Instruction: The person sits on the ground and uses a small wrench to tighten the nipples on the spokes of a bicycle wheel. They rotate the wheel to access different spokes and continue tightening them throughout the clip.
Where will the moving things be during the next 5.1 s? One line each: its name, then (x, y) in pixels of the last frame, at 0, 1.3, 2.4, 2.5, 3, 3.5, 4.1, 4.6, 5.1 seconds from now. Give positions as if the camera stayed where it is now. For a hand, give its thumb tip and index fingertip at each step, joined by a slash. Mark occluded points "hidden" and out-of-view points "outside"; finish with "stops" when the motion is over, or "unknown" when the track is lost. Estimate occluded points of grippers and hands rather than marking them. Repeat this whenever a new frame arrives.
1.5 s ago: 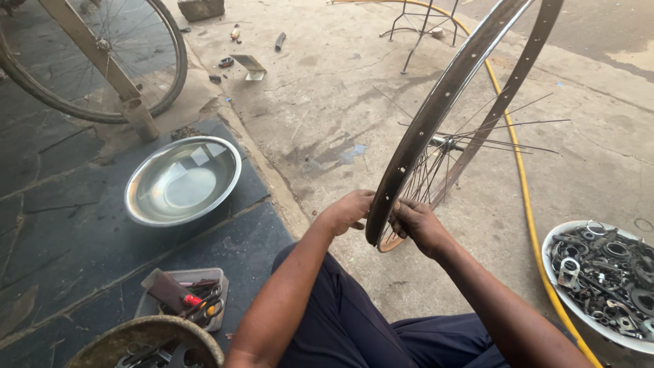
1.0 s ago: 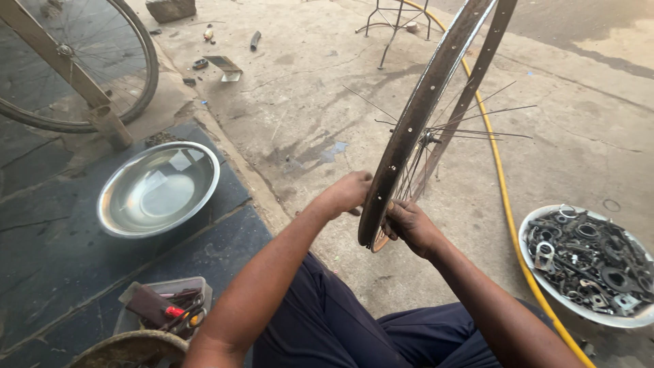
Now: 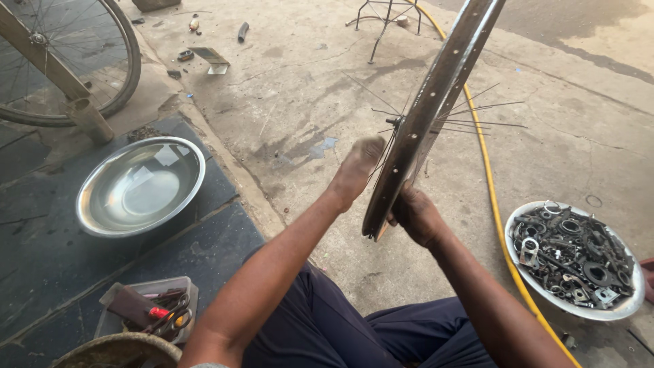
rusty bicycle wheel with loose spokes: (424, 112) (462, 107) (460, 114) (459, 113) (460, 113) (480, 110) (466, 114) (462, 113) (458, 114)
left hand: (377, 141)/(378, 139) (427, 144)/(415, 103) (423, 139)/(412, 99) (423, 137)/(411, 98) (420, 137)/(404, 97) (355, 171)/(363, 170) (356, 164)/(362, 166) (353, 163)/(357, 159) (349, 164)/(355, 161)
right hand: (406, 182)/(384, 199) (382, 178)/(377, 191) (378, 171)/(375, 176) (379, 167)/(376, 168) (382, 173)/(372, 178) (364, 171)/(360, 175) (379, 157)/(371, 165) (382, 159)/(369, 164) (383, 158)/(363, 167)

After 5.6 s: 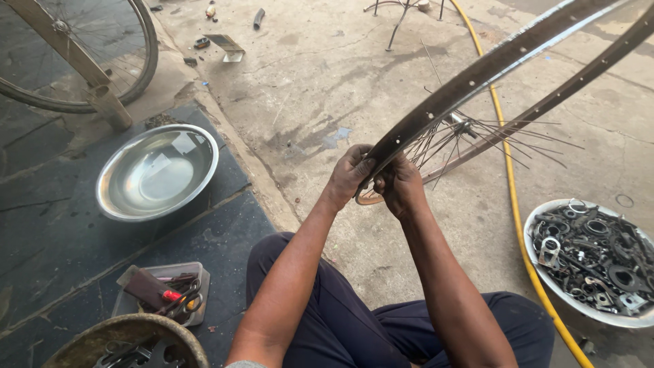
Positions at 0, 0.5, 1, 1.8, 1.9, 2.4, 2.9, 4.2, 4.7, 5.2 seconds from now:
rusty bicycle wheel with loose spokes: (480, 102) (515, 108) (499, 122) (488, 122) (483, 119) (480, 111) (510, 112) (480, 77) (462, 82) (475, 76)
small metal spoke wrench: (387, 164) (396, 171) (404, 179) hidden hidden hidden (409, 172) hidden hidden (404, 159)
left hand: (372, 160)/(379, 151) (391, 169)/(389, 150) (406, 194)/(386, 143) (413, 168)/(390, 142) (408, 165)/(388, 144) (405, 168)/(391, 140) (406, 176)/(403, 142) (395, 157)/(390, 141) (381, 155)/(389, 147) (387, 153)/(388, 146)
right hand: (397, 147)/(375, 156) (402, 155)/(396, 169) (401, 166)/(413, 196) (434, 156)/(423, 149) (439, 167)/(422, 153) (429, 167)/(414, 159) (418, 166)/(418, 175) (408, 139)/(396, 135) (406, 151)/(401, 141) (410, 155)/(402, 140)

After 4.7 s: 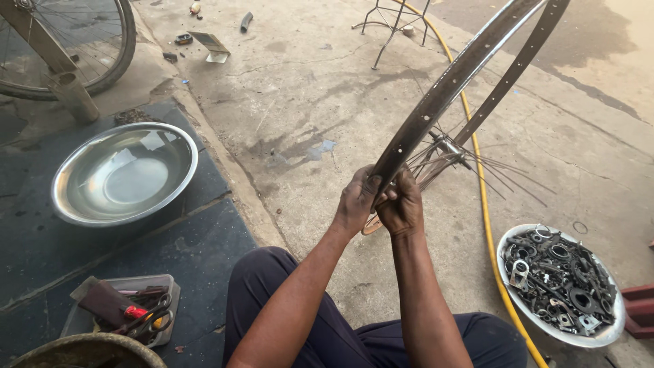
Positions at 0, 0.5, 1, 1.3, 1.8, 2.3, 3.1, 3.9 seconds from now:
rusty bicycle wheel with loose spokes: (458, 114) (472, 111) (472, 105) (481, 113) (480, 120) (490, 120) (502, 121) (469, 122)
left hand: (378, 178)/(381, 169) (383, 176)/(380, 167) (390, 177)/(388, 169) (394, 180)/(390, 168) (387, 176)/(385, 163) (393, 177)/(386, 164) (397, 177)/(388, 160) (378, 173)/(376, 161)
right hand: (399, 175)/(394, 165) (405, 180)/(398, 164) (409, 185)/(402, 164) (401, 170)/(397, 170) (408, 184)/(401, 167) (406, 160)/(397, 162) (408, 161)/(401, 163) (398, 182)/(394, 167)

